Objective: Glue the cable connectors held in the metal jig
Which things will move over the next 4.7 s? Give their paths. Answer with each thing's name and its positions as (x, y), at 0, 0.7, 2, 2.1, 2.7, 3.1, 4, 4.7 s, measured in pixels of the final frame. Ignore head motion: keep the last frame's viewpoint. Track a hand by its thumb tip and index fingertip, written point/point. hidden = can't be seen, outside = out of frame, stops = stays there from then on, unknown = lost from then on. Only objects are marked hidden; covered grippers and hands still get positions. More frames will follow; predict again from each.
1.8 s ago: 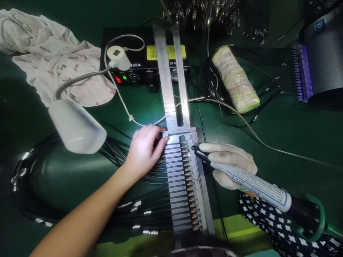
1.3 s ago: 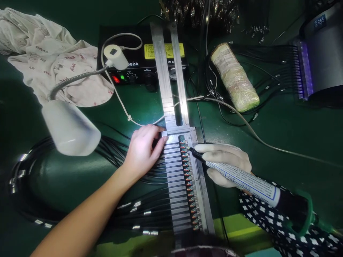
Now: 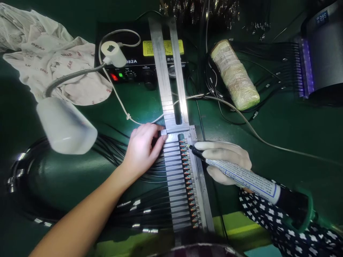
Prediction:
glue dispenser syringe with white label: (255, 183) (257, 192) (258, 191) (259, 193) (261, 202) (264, 204) (275, 214) (265, 209)
right hand: (206, 166)/(203, 157) (207, 170)/(203, 163) (206, 169)/(203, 163) (208, 170)/(205, 164) (208, 174)/(206, 171) (209, 176)/(207, 172) (218, 187)/(213, 176) (211, 182)/(208, 177)

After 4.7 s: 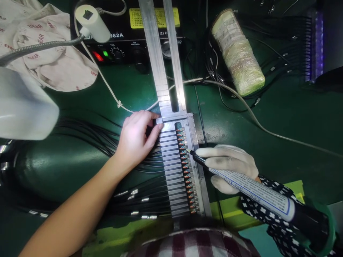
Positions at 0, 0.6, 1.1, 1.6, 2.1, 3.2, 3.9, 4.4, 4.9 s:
glue dispenser syringe with white label: (266, 196) (265, 195) (269, 210) (270, 207) (270, 206) (270, 212) (271, 213) (277, 222) (271, 222)
right hand: (209, 170)/(207, 166) (208, 167)/(207, 163) (213, 176)/(210, 176) (212, 175)/(210, 173) (213, 175)/(209, 174) (213, 181)/(210, 178) (214, 182)/(211, 180) (218, 186)/(213, 184) (214, 188)/(211, 187)

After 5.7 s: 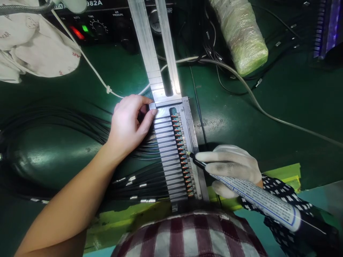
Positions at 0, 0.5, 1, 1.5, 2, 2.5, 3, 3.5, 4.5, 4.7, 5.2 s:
glue dispenser syringe with white label: (270, 204) (268, 201) (267, 197) (275, 217) (267, 207) (271, 212) (270, 209) (269, 207) (270, 218) (270, 218) (273, 220)
right hand: (211, 172)/(208, 173) (212, 170)/(207, 171) (211, 168)/(207, 169) (215, 181)/(211, 179) (210, 177)/(207, 175) (212, 179)/(209, 178) (214, 180)/(209, 177) (211, 177)/(208, 175) (212, 182)/(209, 183) (211, 184)/(209, 182) (213, 187)/(209, 183)

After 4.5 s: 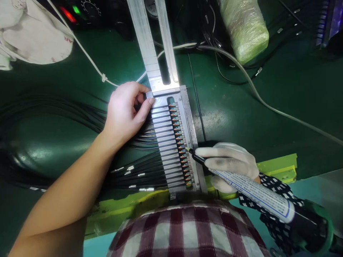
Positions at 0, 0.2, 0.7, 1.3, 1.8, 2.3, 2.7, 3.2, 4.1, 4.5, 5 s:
glue dispenser syringe with white label: (266, 198) (266, 198) (269, 200) (267, 196) (268, 197) (267, 209) (269, 209) (270, 210) (269, 204) (268, 201) (274, 202)
right hand: (209, 168)/(206, 168) (209, 170)/(206, 168) (211, 173)/(207, 169) (210, 169)/(206, 167) (211, 169)/(208, 167) (211, 178)/(207, 175) (213, 177)/(209, 177) (213, 178)/(209, 177) (213, 172)/(208, 173) (212, 171)/(208, 172) (215, 174)/(212, 173)

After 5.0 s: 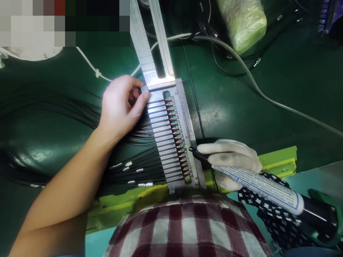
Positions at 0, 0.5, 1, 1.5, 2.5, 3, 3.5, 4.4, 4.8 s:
glue dispenser syringe with white label: (271, 192) (270, 198) (268, 199) (266, 195) (266, 207) (268, 206) stops
right hand: (212, 167)/(209, 165) (210, 171)/(207, 167) (209, 173)/(206, 168) (206, 170)/(203, 164) (210, 176)/(206, 173) stops

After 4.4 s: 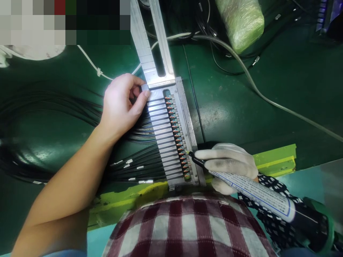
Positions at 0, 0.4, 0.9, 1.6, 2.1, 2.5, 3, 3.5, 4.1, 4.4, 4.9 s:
glue dispenser syringe with white label: (266, 199) (266, 198) (267, 200) (274, 213) (266, 208) (267, 208) (269, 211) (268, 210) (270, 211) (270, 219) (268, 217)
right hand: (211, 171)/(207, 169) (210, 170)/(207, 168) (212, 172)/(207, 172) (216, 182)/(212, 179) (211, 180)/(208, 176) (211, 179)/(208, 176) (212, 180)/(208, 177) (211, 180)/(207, 176) (215, 180)/(210, 177) (215, 186)/(210, 182) (213, 187)/(208, 181)

